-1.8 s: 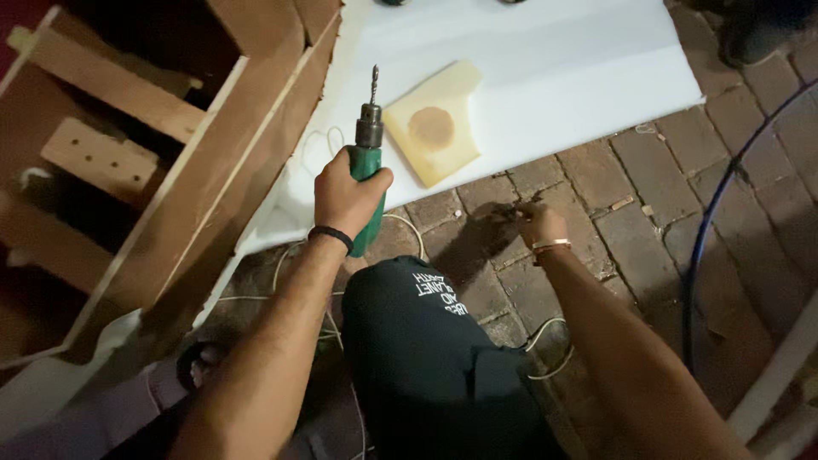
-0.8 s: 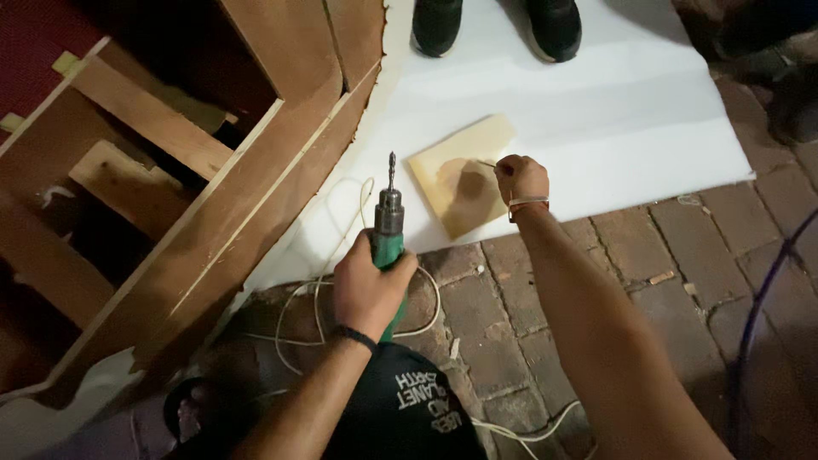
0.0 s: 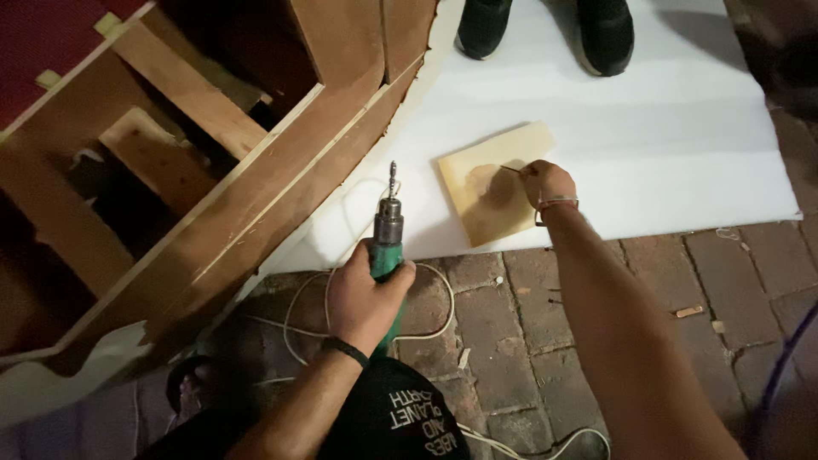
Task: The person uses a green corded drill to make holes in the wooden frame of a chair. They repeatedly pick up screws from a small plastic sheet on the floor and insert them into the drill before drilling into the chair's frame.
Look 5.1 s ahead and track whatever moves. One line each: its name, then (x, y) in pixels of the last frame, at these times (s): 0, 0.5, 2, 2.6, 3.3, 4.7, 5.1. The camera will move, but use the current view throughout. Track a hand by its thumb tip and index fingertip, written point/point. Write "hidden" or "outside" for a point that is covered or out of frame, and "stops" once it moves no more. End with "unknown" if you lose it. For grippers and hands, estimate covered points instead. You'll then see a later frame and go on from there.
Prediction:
green corded drill: (387, 262) (391, 262) (406, 242) (401, 235) (316, 227) (288, 223) (350, 245)
long dark screw: (510, 169) (512, 171) (420, 116) (411, 112) (230, 91) (70, 184) hidden
left hand: (410, 265)/(387, 261) (416, 261)/(394, 257) (428, 250)/(404, 237) (420, 241)/(399, 233) (332, 212)/(318, 214) (155, 173)/(140, 172) (250, 185)/(221, 182)
right hand: (521, 170)/(526, 170) (522, 176)/(527, 175) (423, 134)/(417, 140) (416, 133)/(408, 143) (256, 124)/(250, 130) (346, 270)/(338, 257) (400, 293)/(396, 281)

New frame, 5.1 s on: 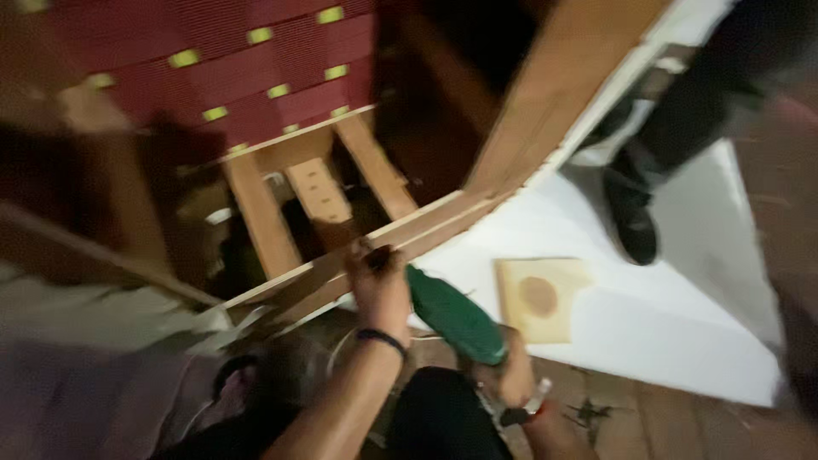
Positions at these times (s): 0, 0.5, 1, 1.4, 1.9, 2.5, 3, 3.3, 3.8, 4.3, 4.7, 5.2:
green corded drill: (447, 313) (419, 290) (347, 271) (330, 245) (315, 235) (286, 241) (263, 244) (252, 241) (217, 227) (209, 224) hidden hidden
left hand: (399, 251)/(378, 242) (363, 244)/(357, 235) (287, 233)/(297, 237) (265, 239)/(284, 229) (266, 249)/(277, 247) (239, 263)/(255, 272) (216, 270)/(236, 266) (202, 266)/(218, 264) (196, 147)/(167, 113) (174, 160)/(114, 119) (164, 170)/(121, 143) (176, 183)/(150, 170)
right hand: (469, 362)/(467, 351) (474, 345)/(467, 305) (404, 333)/(405, 296) (374, 276)/(385, 261) (352, 256)/(354, 254) (320, 252)/(326, 240) (305, 247)/(314, 235) (287, 245)/(307, 229) (246, 220)/(259, 219) (232, 214)/(258, 186) (214, 228)/(242, 210) (195, 242)/(224, 222)

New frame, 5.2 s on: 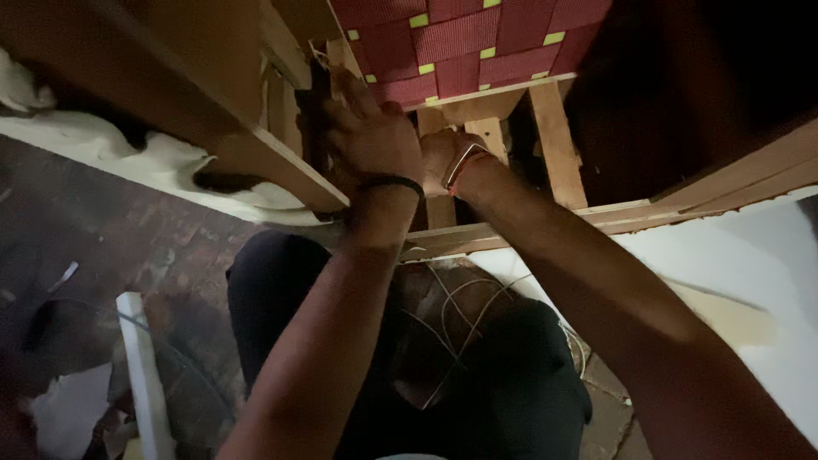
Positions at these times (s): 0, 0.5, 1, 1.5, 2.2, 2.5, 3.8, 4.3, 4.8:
green corded drill: hidden hidden (520, 270) (579, 369) (587, 376) (578, 376) (585, 372) (596, 383) (565, 342)
long dark screw: hidden hidden hidden hidden (689, 440) (708, 369) (750, 365) (742, 279) (681, 221)
left hand: (397, 127)/(381, 110) (393, 120)/(380, 93) (542, 221)/(534, 226) (606, 374)/(616, 335) (612, 379)/(618, 346) (603, 381)/(608, 349) (611, 378)/(615, 344) (622, 406)/(635, 364) (593, 357)/(608, 315)
right hand: (401, 184)/(422, 169) (426, 186)/(435, 174) (512, 318)/(527, 285) outside/(662, 454) (694, 446)/(694, 441) (722, 377)/(725, 373) (742, 375)/(732, 362) (741, 295)/(718, 292) (679, 231)/(658, 238)

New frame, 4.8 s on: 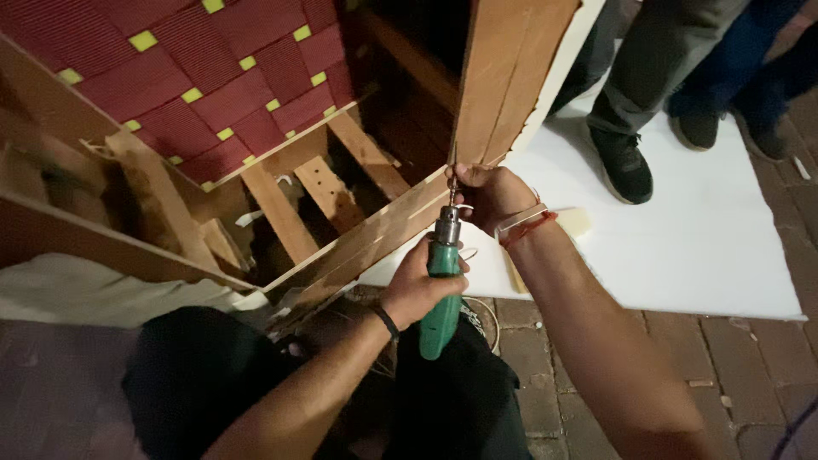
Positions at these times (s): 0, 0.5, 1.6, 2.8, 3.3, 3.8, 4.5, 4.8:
green corded drill: (442, 284) (420, 266) (311, 189) hidden hidden hidden hidden (315, 224)
long dark screw: (455, 156) (388, 142) hidden hidden hidden hidden hidden hidden
left hand: (464, 281)/(459, 247) (435, 252)/(426, 220) (306, 197)/(308, 195) (191, 136)/(135, 136) (186, 163)/(178, 174) (157, 176)/(144, 193) (178, 164)/(164, 172) (267, 168)/(205, 154)
right hand: (458, 163)/(451, 174) (394, 155)/(388, 165) (340, 205)/(346, 201) (244, 183)/(236, 172) (234, 192)/(233, 181) (231, 205)/(234, 192) (239, 208)/(252, 192) (331, 248)/(353, 240)

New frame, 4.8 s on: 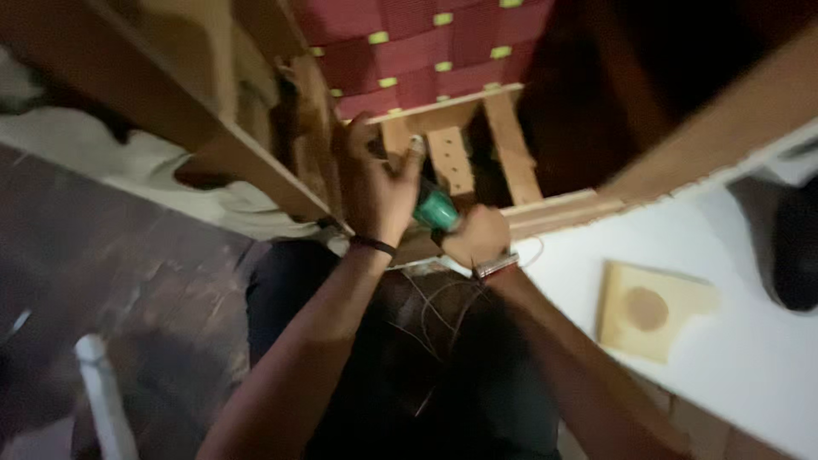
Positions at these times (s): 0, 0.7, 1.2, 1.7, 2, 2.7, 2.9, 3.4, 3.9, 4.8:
green corded drill: (431, 204) (472, 266) (479, 282) (481, 289) (494, 297) (503, 309) (500, 310) (500, 312) (494, 316) (488, 320)
black smartphone: hidden hidden hidden outside (597, 385) (601, 410) (598, 422) (613, 439) outside outside
left hand: (417, 144)/(367, 112) (496, 236)/(495, 240) (503, 251)/(503, 252) (507, 257)/(506, 259) (520, 267)/(516, 269) (535, 291)/(526, 287) (533, 291)/(525, 288) (534, 291)/(526, 289) (530, 296)/(520, 290) (519, 301)/(513, 296)
right hand: (437, 235)/(461, 233) outside outside outside (580, 451)/(595, 415) (664, 437)/(590, 373) (662, 440)/(583, 379) (680, 459)/(599, 390) outside outside

